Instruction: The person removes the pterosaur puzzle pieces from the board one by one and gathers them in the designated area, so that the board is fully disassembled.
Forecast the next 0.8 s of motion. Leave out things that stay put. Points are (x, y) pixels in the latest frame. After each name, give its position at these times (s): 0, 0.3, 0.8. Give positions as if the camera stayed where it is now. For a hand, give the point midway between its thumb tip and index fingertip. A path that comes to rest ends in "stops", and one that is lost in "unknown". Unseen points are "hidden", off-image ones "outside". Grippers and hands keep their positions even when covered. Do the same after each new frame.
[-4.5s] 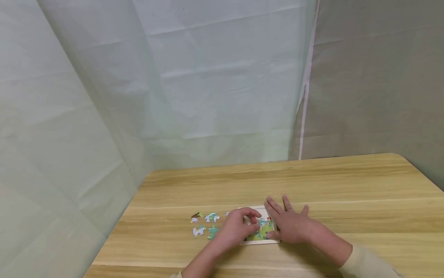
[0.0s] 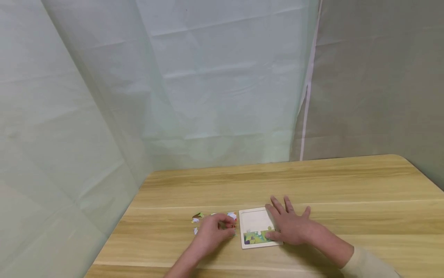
left hand: (228, 230) (235, 232) (244, 238)

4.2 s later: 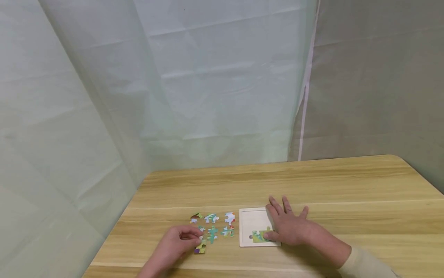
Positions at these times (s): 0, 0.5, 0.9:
left hand: (195, 240) (187, 245) (188, 238)

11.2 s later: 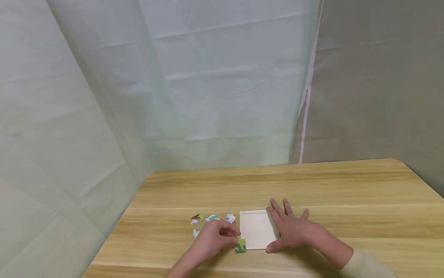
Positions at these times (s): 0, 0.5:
green corner puzzle piece with dark green foliage: (241, 246) (232, 250)
left hand: (231, 240) (224, 246)

